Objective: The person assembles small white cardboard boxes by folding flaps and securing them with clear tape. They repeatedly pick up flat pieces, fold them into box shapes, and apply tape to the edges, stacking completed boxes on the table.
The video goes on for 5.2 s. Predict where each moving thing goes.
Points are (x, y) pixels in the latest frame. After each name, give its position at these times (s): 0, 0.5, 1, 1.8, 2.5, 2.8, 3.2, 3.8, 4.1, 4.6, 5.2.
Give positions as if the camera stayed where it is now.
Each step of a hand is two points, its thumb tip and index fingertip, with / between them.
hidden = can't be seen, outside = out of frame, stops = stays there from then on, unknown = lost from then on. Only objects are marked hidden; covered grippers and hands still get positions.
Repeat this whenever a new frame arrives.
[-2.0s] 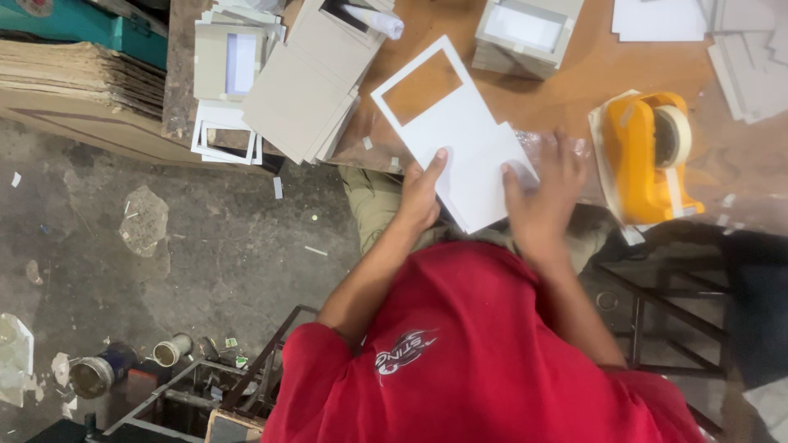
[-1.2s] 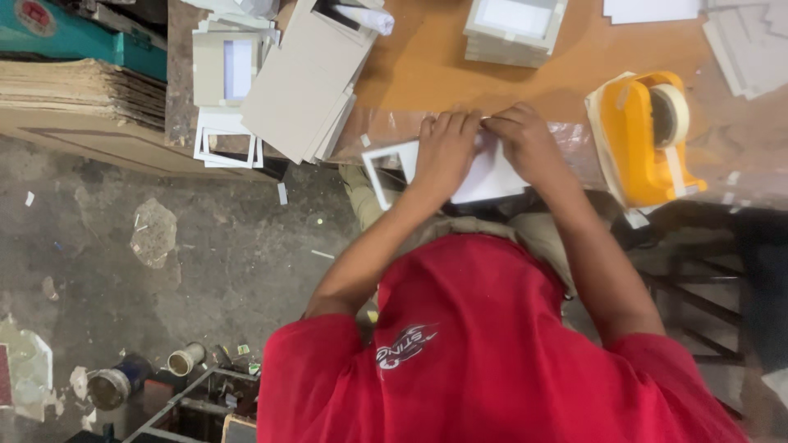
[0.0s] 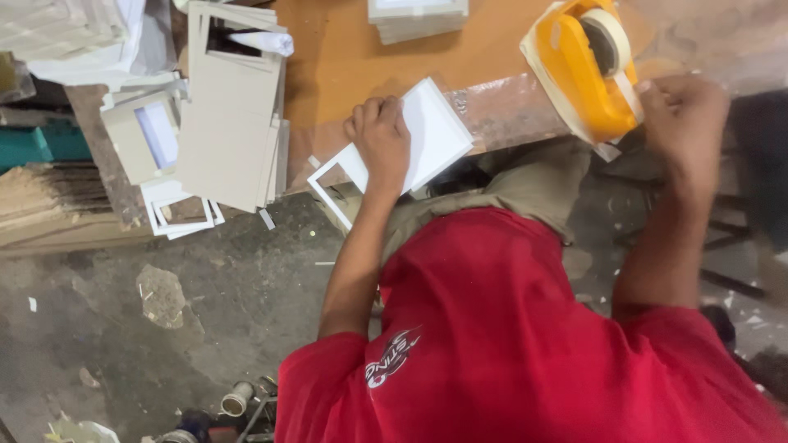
white cardboard box blank with window: (394, 153) (392, 152) (392, 153) (392, 153) (397, 151) (396, 151) (395, 150) (398, 146) (398, 158) (381, 166) (376, 180)
small piece of tape: hidden (648, 110) (672, 121) (677, 86) (697, 107) (693, 105) (687, 103) (600, 78) (551, 64) (498, 74) (486, 78)
small piece of tape: hidden hidden hidden (625, 120) (630, 138) (628, 137) (629, 130) (665, 109) (504, 118) (474, 158) (470, 168)
left hand: (399, 110)/(398, 103) (397, 108)/(396, 102) (395, 108)/(394, 105) (396, 107)/(393, 104) (400, 105)/(396, 101) (399, 106)/(395, 101) (397, 104)/(393, 99) (405, 106)/(402, 100) (425, 141)/(426, 135) (431, 161)/(428, 166) (436, 173)/(429, 182)
right hand: (649, 93)/(649, 92) (652, 112)/(653, 107) (678, 133)/(687, 122) (631, 124)/(676, 88) (656, 134)/(695, 108) (641, 139)/(701, 109) (645, 140)/(685, 115) (667, 123)/(755, 103) (520, 122)/(553, 70) (493, 157)/(498, 78) (489, 167)/(487, 79)

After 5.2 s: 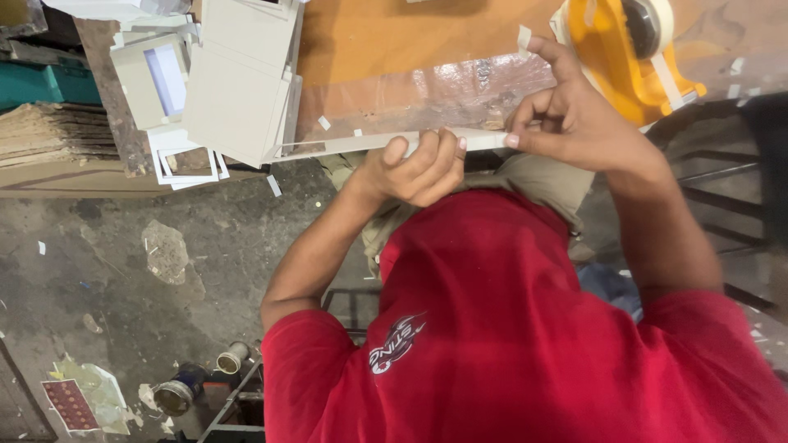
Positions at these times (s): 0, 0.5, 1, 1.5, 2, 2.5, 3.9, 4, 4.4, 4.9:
white cardboard box blank with window: (392, 144) (383, 144) (421, 140) (423, 143) (428, 149) (433, 144) (454, 147) (449, 147) (439, 128) (450, 126)
small piece of tape: (524, 39) (569, 18) (492, 17) (482, 17) (462, 28) (506, 65) (491, 148) (487, 147) hidden hidden
left hand: (457, 142)/(448, 151) (440, 139)/(433, 146) (427, 83)/(427, 81) (446, 72)/(449, 65) (447, 71)/(455, 61) (440, 76)/(452, 54) (465, 135)/(450, 147) (465, 138)/(451, 149) (417, 94)/(423, 86) (440, 54)/(445, 46)
right hand: (515, 141)/(525, 42) (515, 125)/(580, 28) (473, 77)/(501, 16) (467, 78)/(491, 17) (460, 77)/(473, 23) (515, 70)/(514, 64) (503, 150)/(500, 86) (498, 153)/(497, 94) (517, 77)/(519, 56) (473, 62)/(485, 50)

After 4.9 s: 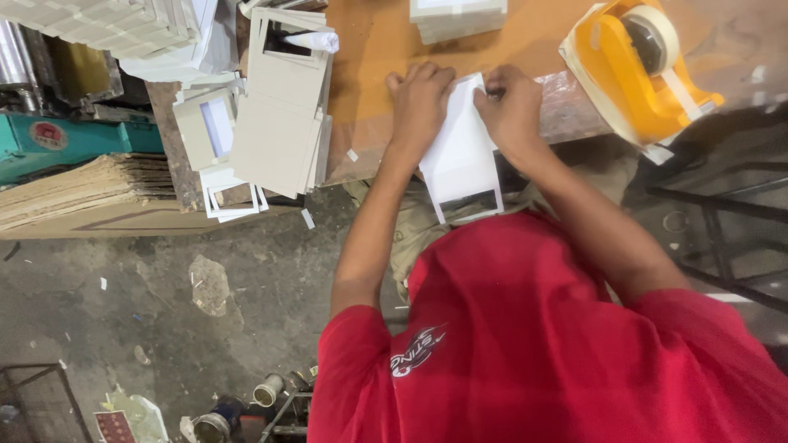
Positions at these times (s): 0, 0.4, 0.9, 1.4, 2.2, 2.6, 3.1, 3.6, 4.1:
white cardboard box blank with window: (459, 150) (494, 125) (497, 124) (499, 144) (492, 148) (485, 141) stops
small piece of tape: hidden hidden hidden hidden hidden hidden hidden (706, 95) (698, 114)
left hand: (447, 86)/(451, 79) (436, 66)/(439, 62) (441, 69)/(442, 54) (428, 107)/(426, 94) (410, 130)/(409, 119) stops
right hand: (478, 92)/(489, 81) (461, 64)/(454, 50) (463, 69)/(460, 59) (448, 107)/(445, 100) (429, 127)/(437, 124) (704, 93)/(714, 86) (694, 105)/(703, 105) (707, 109)/(725, 99) (711, 118)/(741, 105)

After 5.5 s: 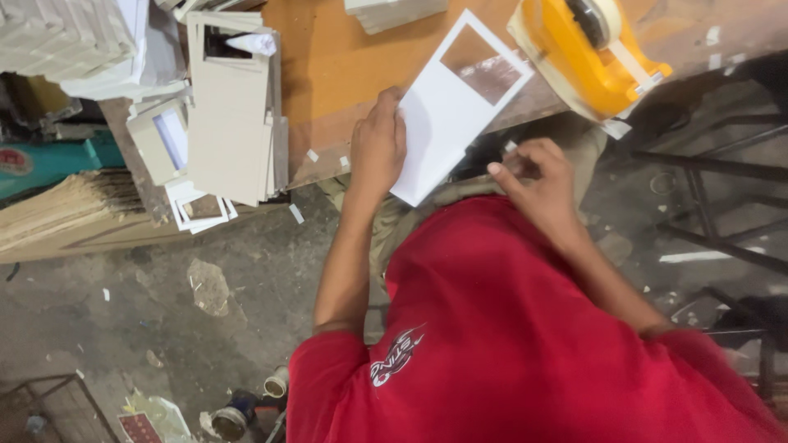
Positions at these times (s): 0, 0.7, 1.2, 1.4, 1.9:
white cardboard box blank with window: (451, 111) (439, 176) (424, 174) (401, 173) (420, 192)
small piece of tape: (510, 148) (474, 141) (459, 165) (461, 166) (439, 175)
left hand: (401, 115)/(401, 98) (395, 156)/(389, 143) (405, 189)/(406, 165) (404, 187)/(407, 165) (409, 192)/(402, 191)
right hand: (494, 165)/(509, 154) (495, 176)/(491, 130) (470, 162)/(461, 155) (468, 162)/(465, 157) (456, 169)/(455, 89)

